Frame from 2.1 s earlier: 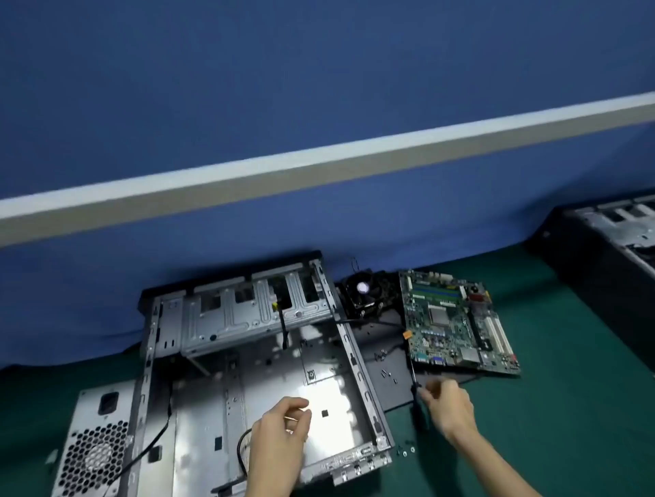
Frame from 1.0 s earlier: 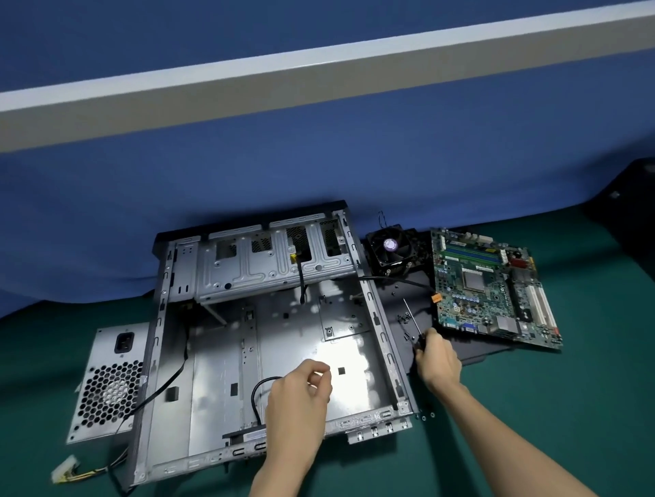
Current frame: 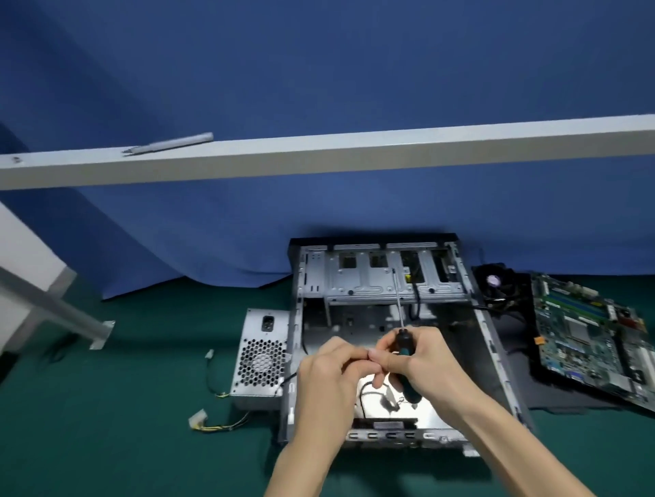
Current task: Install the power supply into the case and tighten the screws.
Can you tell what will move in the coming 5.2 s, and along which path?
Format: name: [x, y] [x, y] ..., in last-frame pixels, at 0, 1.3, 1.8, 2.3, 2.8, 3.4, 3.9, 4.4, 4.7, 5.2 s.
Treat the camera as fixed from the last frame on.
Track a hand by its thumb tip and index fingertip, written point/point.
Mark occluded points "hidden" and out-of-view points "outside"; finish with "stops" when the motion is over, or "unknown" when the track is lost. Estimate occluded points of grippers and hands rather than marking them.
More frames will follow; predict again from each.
teal-handled screwdriver: [404, 340] [313, 341] [312, 340] [290, 337] [280, 338] [277, 336] [243, 308] [242, 303] [242, 301] [241, 297]
left hand: [371, 362]/[379, 366] [234, 332]/[243, 337] [235, 332]/[242, 336] [247, 347]/[245, 336] [247, 347]/[245, 336] [246, 347]/[246, 337] [257, 343]/[254, 323] [244, 329]/[251, 315] [245, 327]/[239, 309] [246, 329]/[246, 312]
right hand: [368, 351]/[375, 363] [296, 342]/[294, 352] [291, 342]/[292, 351] [284, 346]/[301, 337] [274, 341]/[279, 337] [272, 340]/[274, 333] [237, 302]/[249, 305] [219, 294]/[249, 303] [210, 298]/[246, 299] [220, 301]/[245, 299]

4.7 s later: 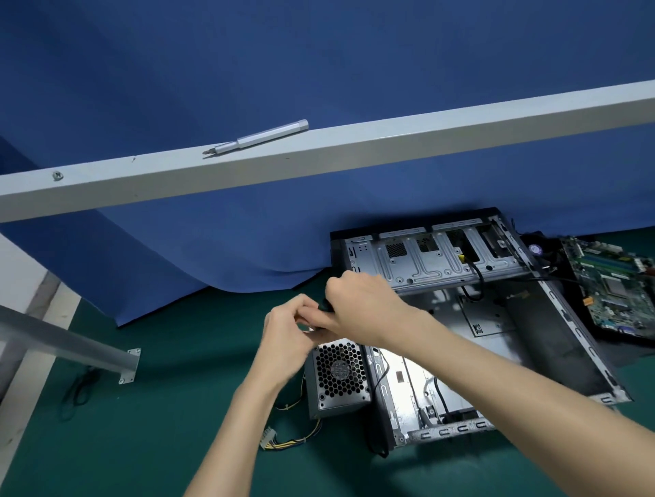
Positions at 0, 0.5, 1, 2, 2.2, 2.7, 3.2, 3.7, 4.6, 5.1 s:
teal-handled screwdriver: [333, 310] [333, 306] [329, 298] [331, 304] [332, 299] [337, 306] [332, 298] [332, 299] [331, 300] [333, 294]
left hand: [329, 337]/[326, 319] [333, 339]/[335, 321] [318, 333]/[326, 318] [318, 338]/[329, 320] [321, 338]/[331, 317] [338, 343]/[339, 322] [325, 332]/[331, 315] [341, 343]/[341, 327] [322, 324]/[339, 319] [332, 327]/[340, 314]
right hand: [297, 313]/[341, 308] [310, 314]/[337, 307] [304, 309]/[336, 297] [306, 309]/[333, 303] [303, 300]/[339, 297] [311, 303]/[352, 306] [305, 303]/[336, 296] [313, 301]/[361, 306] [310, 305]/[332, 296] [307, 298]/[344, 299]

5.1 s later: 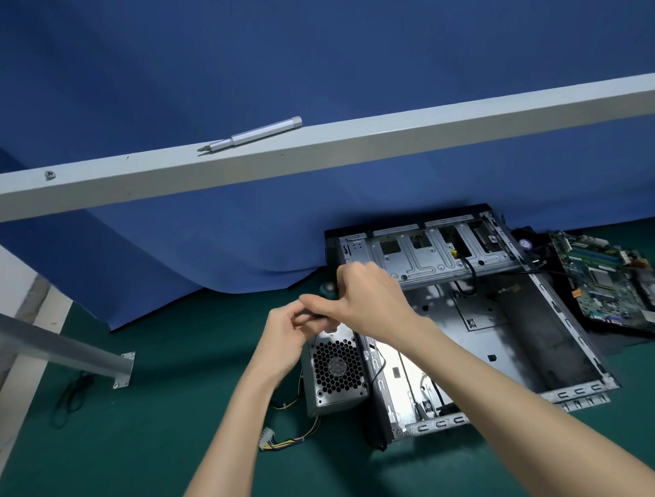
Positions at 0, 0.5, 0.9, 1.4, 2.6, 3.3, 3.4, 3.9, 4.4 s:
teal-handled screwdriver: [329, 290] [334, 301] [355, 307] [499, 283] [549, 317] [528, 281] [496, 298] [384, 351] [392, 360]
flat black cable: [381, 369] [381, 369] [381, 369] [381, 369] [381, 369] [381, 369] [380, 371] [374, 379] [393, 407]
left hand: [329, 323]/[336, 311] [317, 315]/[331, 317] [297, 314]/[312, 308] [401, 309]/[406, 302] [434, 343]/[432, 339] [443, 299]/[442, 283] [372, 323]/[364, 297] [366, 386]/[309, 347] [379, 399]/[309, 347]
right hand: [303, 295]/[340, 295] [312, 301]/[341, 304] [345, 287]/[377, 307] [517, 255]/[510, 268] [552, 331]/[559, 325] [499, 280]/[503, 290] [469, 300]/[473, 307] [382, 364]/[370, 361] [391, 371]/[383, 377]

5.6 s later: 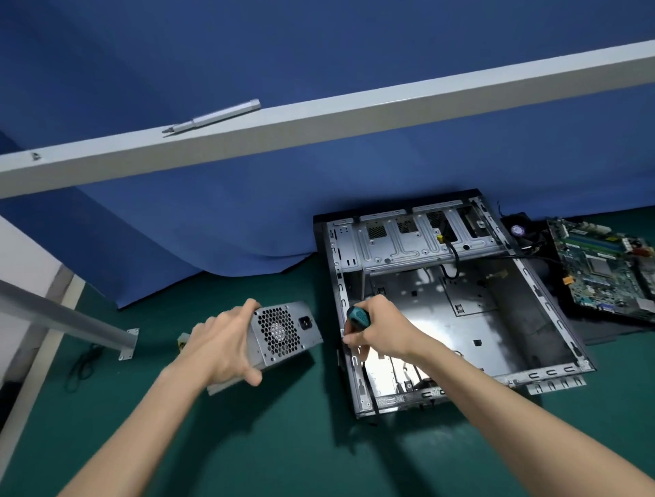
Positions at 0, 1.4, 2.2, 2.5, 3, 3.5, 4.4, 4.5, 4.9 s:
silver power supply: [268, 338] [285, 344] [410, 267] [464, 294] [445, 313] [434, 312] [435, 308] [433, 308] [440, 308]
teal-handled screwdriver: [358, 320] [396, 298] [542, 259] [583, 267] [545, 289] [494, 288] [480, 284] [478, 285] [502, 271]
flat black cable: [366, 379] [360, 359] stops
left hand: [260, 383]/[257, 314] [275, 369]/[305, 296] [418, 288]/[452, 205] [482, 315]/[492, 226] [467, 338]/[457, 268] [450, 332]/[451, 272] [478, 290]/[463, 266] [472, 291]/[460, 266] [477, 290]/[465, 266]
right hand: [352, 339]/[354, 337] [370, 308]/[378, 309] [501, 255]/[518, 256] [541, 258]/[559, 258] [510, 282]/[517, 283] [464, 273]/[467, 274] [448, 275]/[457, 272] [445, 276]/[453, 274] [476, 246]/[478, 255]

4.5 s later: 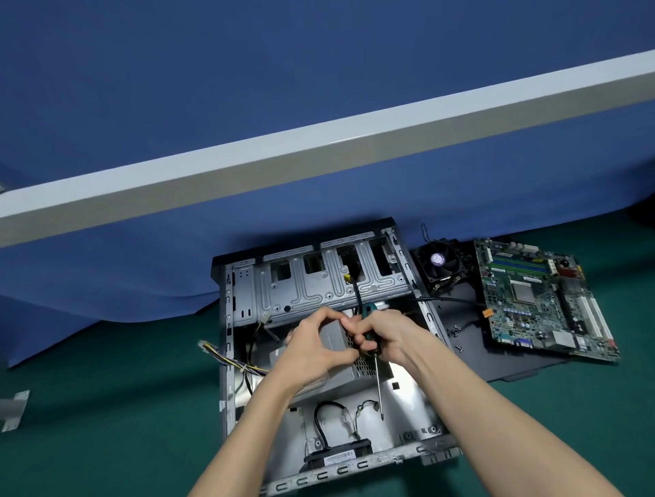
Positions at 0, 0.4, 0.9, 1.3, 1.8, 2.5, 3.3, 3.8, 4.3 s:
teal-handled screwdriver: [374, 338] [397, 322] [410, 306] [410, 304] [402, 305] [398, 310] [381, 299] [372, 294] [370, 298]
left hand: [359, 352]/[349, 321] [362, 351]/[354, 321] [363, 351]/[353, 321] [363, 352]/[353, 323] [362, 351]/[353, 325] [346, 332]/[348, 316] [351, 315]/[342, 328] [342, 316]/[329, 329] [354, 318]/[341, 323]
right hand: [339, 330]/[348, 325] [370, 295]/[375, 304] [416, 282]/[412, 304] [415, 281]/[411, 303] [399, 286]/[404, 299] [375, 316]/[397, 310] [369, 320]/[372, 295] [366, 307]/[370, 296] [367, 311]/[376, 300]

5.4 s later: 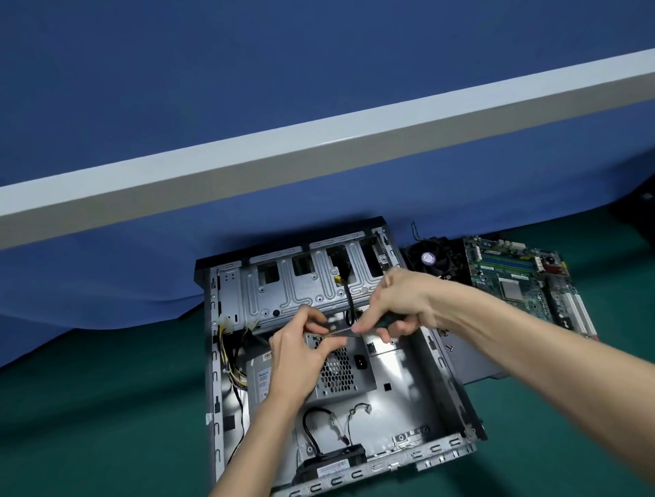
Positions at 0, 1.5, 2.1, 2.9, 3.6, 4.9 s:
silver power supply: [321, 372] [315, 372] [314, 371] [301, 388] [276, 401] [336, 357]
teal-handled screwdriver: [379, 322] [388, 343] [385, 342] [367, 344] [330, 356] [383, 335]
left hand: [349, 339]/[329, 325] [321, 338]/[318, 332] [319, 337]/[316, 332] [338, 343]/[340, 340] [294, 448]/[273, 349] [362, 380]/[331, 317]
right hand: [357, 335]/[370, 331] [379, 351]/[404, 348] [377, 350]/[403, 347] [348, 354]/[358, 346] [319, 371]/[341, 365] [372, 344]/[393, 342]

